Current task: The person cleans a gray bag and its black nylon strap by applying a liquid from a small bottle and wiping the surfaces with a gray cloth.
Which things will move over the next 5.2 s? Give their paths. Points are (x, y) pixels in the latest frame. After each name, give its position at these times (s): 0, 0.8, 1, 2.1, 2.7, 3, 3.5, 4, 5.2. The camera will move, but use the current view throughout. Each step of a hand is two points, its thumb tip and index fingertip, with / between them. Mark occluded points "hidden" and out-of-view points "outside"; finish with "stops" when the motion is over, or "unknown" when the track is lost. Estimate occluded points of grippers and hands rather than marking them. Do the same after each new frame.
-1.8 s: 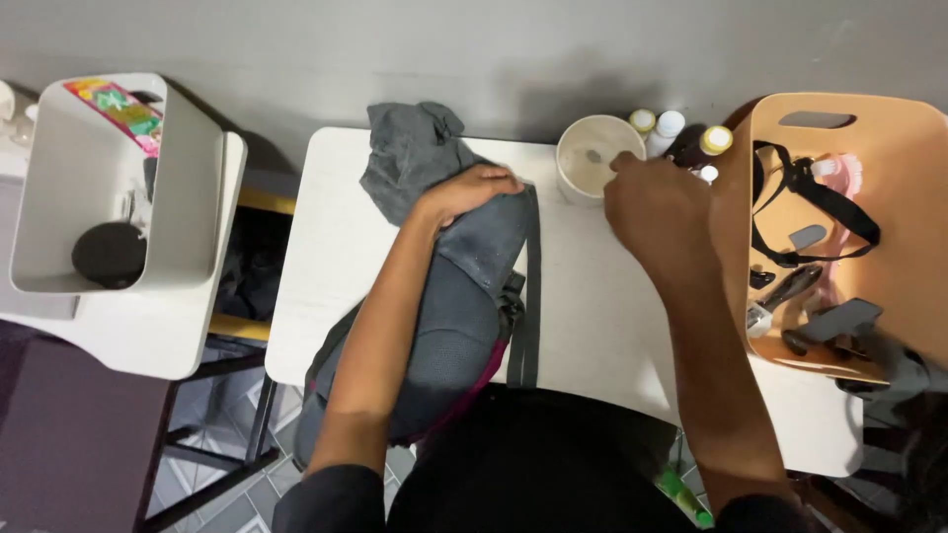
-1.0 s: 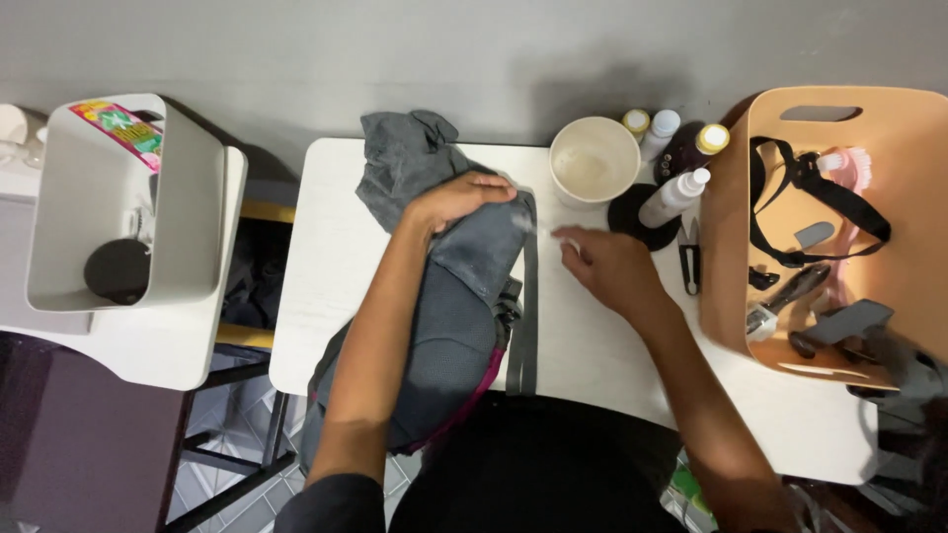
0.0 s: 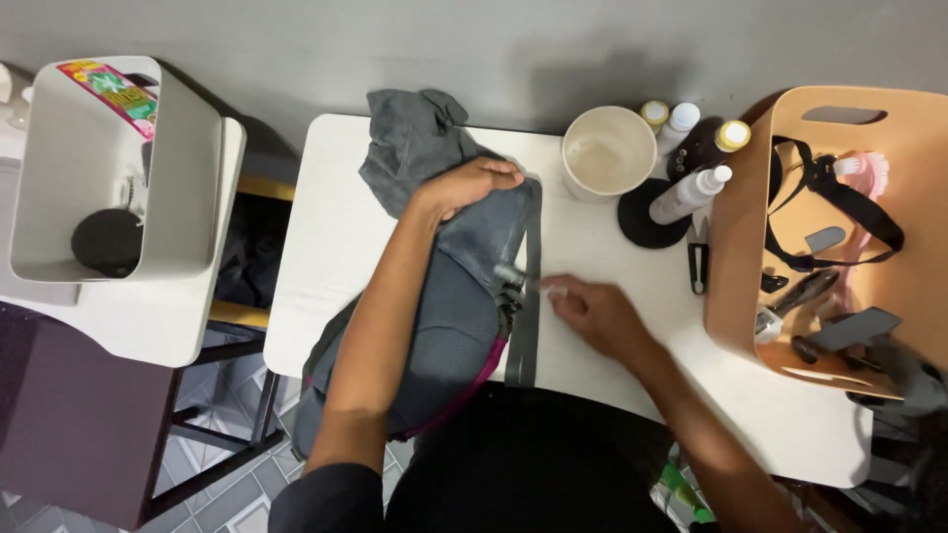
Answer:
clear toothbrush: (539, 284) (534, 278) (555, 225) (548, 223) (534, 211) (525, 216) (516, 214) (545, 227) (624, 162)
left hand: (522, 175)/(522, 181) (523, 172)/(522, 180) (525, 172)/(525, 179) (546, 182)/(518, 185) (531, 167)/(519, 172) (530, 164)/(522, 167) (535, 163)/(523, 165) (535, 167)/(527, 174) (522, 162)/(515, 162)
right hand: (553, 304)/(543, 288) (552, 284)/(544, 273) (571, 245)/(562, 228) (563, 249)/(555, 226) (536, 248)/(527, 223) (537, 241)/(524, 213) (532, 240)/(518, 217) (565, 247)/(552, 231) (629, 168)/(626, 164)

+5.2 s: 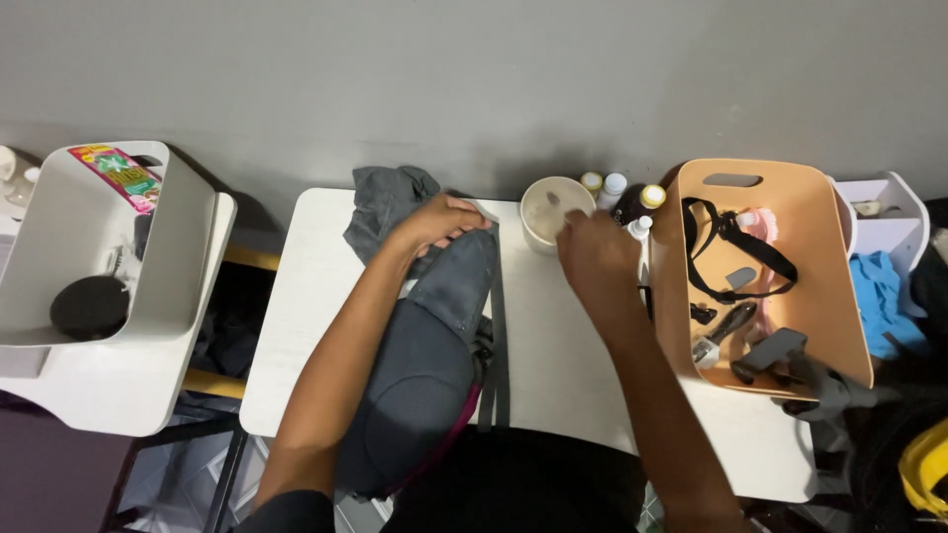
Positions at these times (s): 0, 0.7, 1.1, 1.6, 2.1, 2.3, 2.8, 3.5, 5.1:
gray sling bag with strap: (424, 363) (418, 369) (418, 366) (418, 363) (420, 365) (422, 365) (423, 367) (426, 370) (331, 394)
clear toothbrush: (570, 219) (525, 268) (519, 263) (505, 303) (510, 290) (509, 279) (505, 272) (501, 326) (564, 234)
gray cloth: (385, 204) (385, 204) (385, 204) (385, 204) (385, 204) (385, 204) (385, 204) (385, 204) (671, 395)
left hand: (488, 223)/(482, 224) (485, 224)/(482, 226) (484, 224)/(483, 225) (477, 222)/(475, 228) (490, 227)/(485, 232) (493, 225)/(490, 229) (494, 225)/(493, 228) (494, 226)/(495, 230) (515, 381)/(472, 320)
right hand: (575, 224)/(573, 221) (537, 286)/(527, 271) (538, 281)/(525, 268) (532, 314)/(522, 309) (523, 312)/(516, 296) (524, 295)/(519, 291) (515, 292)/(512, 293) (518, 336)/(512, 332) (752, 348)/(788, 416)

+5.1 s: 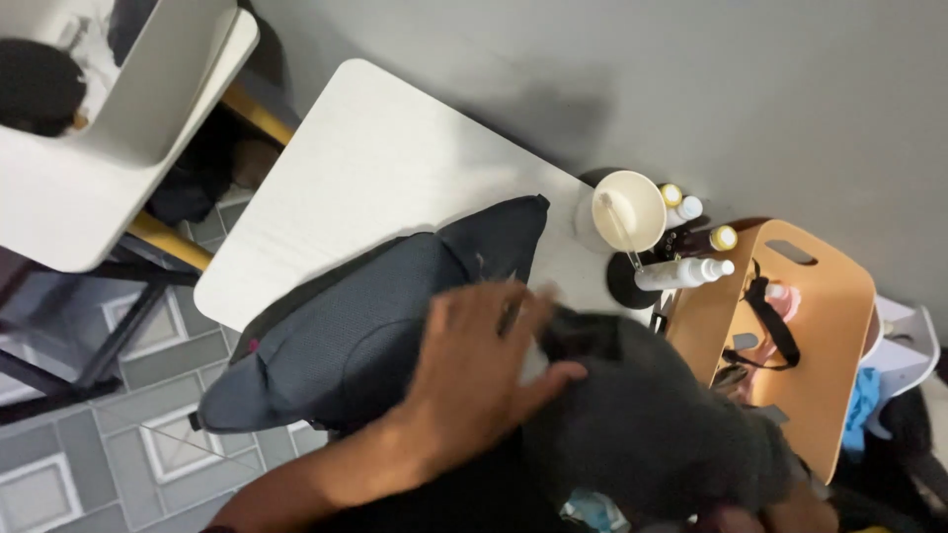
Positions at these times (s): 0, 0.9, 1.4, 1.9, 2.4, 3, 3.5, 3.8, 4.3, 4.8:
gray sling bag with strap: (363, 326) (371, 341) (388, 340) (407, 331) (416, 326) (419, 333) (425, 330) (425, 328) (421, 315) (475, 334)
gray cloth: (652, 422) (657, 338) (503, 243) (514, 235) (513, 221) (501, 217) (510, 228) (494, 226) (515, 223) (442, 209)
left hand: (584, 390)/(554, 305) (435, 226)/(429, 207) (436, 230)/(436, 226) (435, 236)/(432, 233) (431, 236)/(427, 237) (433, 232)/(428, 232) (434, 235)/(439, 239) (425, 224)/(428, 224) (444, 227)/(439, 229) (488, 208)/(470, 155)
right hand: (738, 406)/(738, 472) (601, 356)/(657, 358) (453, 260)/(467, 234) (497, 234)/(504, 209) (495, 219)/(507, 200) (501, 194)/(510, 195) (504, 196)/(518, 188) (469, 222)/(473, 215) (492, 207)/(504, 190) (501, 213)/(508, 204)

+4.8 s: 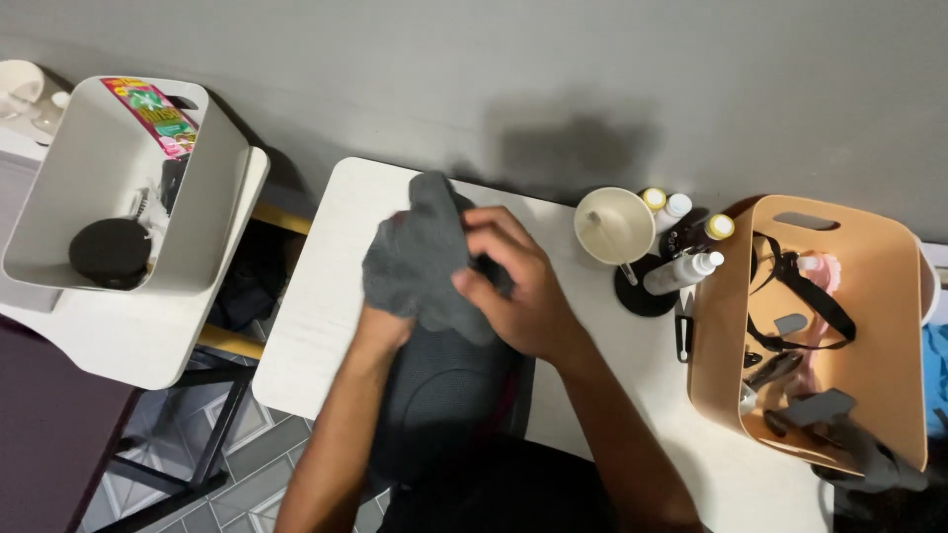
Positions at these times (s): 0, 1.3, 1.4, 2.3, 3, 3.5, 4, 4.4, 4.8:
gray cloth: (427, 264) (478, 358) (489, 301) (502, 291) (483, 293) (491, 343) (755, 89) (456, 292) (480, 231)
left hand: (452, 257)/(429, 214) (503, 217)/(501, 220) (502, 217)/(502, 218) (470, 251)/(463, 244) (464, 255)/(464, 251) (469, 257)/(466, 256) (446, 285)/(432, 286) (437, 299)/(435, 288) (451, 299)/(441, 288)
right hand: (452, 262)/(460, 252) (452, 334)/(458, 313) (467, 310)/(472, 279) (514, 282)/(516, 246) (492, 312)/(485, 276) (500, 340)/(495, 296) (788, 162)/(827, 32) (447, 289)/(443, 246) (476, 225)/(475, 205)

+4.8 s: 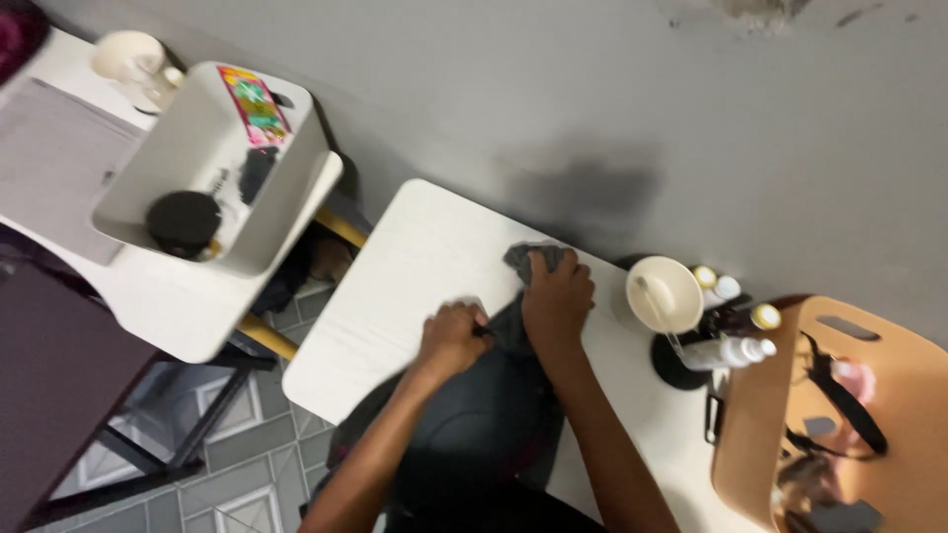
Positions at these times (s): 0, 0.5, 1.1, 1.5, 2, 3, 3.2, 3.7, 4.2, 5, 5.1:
gray sling bag with strap: (471, 415) (460, 419) (448, 418) (459, 411) stops
gray cloth: (533, 281) (536, 303) (470, 351) (521, 305) (509, 350) (480, 251) (480, 251) (485, 235) stops
left hand: (492, 341)/(483, 327) (490, 335)/(482, 329) (439, 367)/(432, 348) (446, 359)/(438, 351) (520, 370)/(525, 336) outside/(664, 502) (640, 471)/(641, 389) (507, 270)/(492, 261) (444, 345)/(444, 329) (399, 243)/(361, 226) (397, 239)/(360, 227)
right hand: (533, 276)/(537, 257) (538, 307)/(536, 281) (478, 369)/(462, 354) (537, 315)/(520, 278) (548, 387)/(551, 347) (791, 484)/(757, 387) (596, 427)/(614, 392) (680, 390)/(695, 331) (685, 332)/(688, 312) (666, 343)/(670, 325) (668, 343)/(671, 342)

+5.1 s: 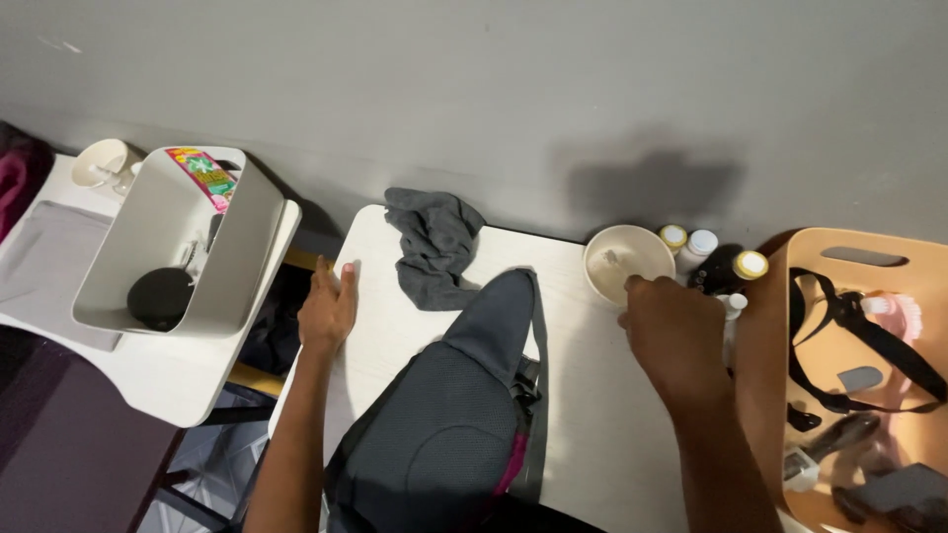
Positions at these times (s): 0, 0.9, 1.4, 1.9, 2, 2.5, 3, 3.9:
gray sling bag with strap: (441, 422) (441, 422) (441, 422) (441, 422) (441, 422) (441, 422) (441, 422) (458, 411)
left hand: (348, 262)/(320, 258) (311, 254)/(327, 285) (317, 249)/(329, 282) (319, 249)/(330, 280) (319, 249)/(330, 280) (322, 248)/(330, 280) (293, 249)/(316, 262) (546, 270)/(523, 248)
right hand: (636, 309)/(641, 307) (630, 285)/(622, 275) (635, 273)/(630, 271) (628, 275)/(623, 278) (621, 271)/(620, 272) (613, 262)/(615, 263) (642, 262)/(632, 259) (631, 269)/(628, 262)

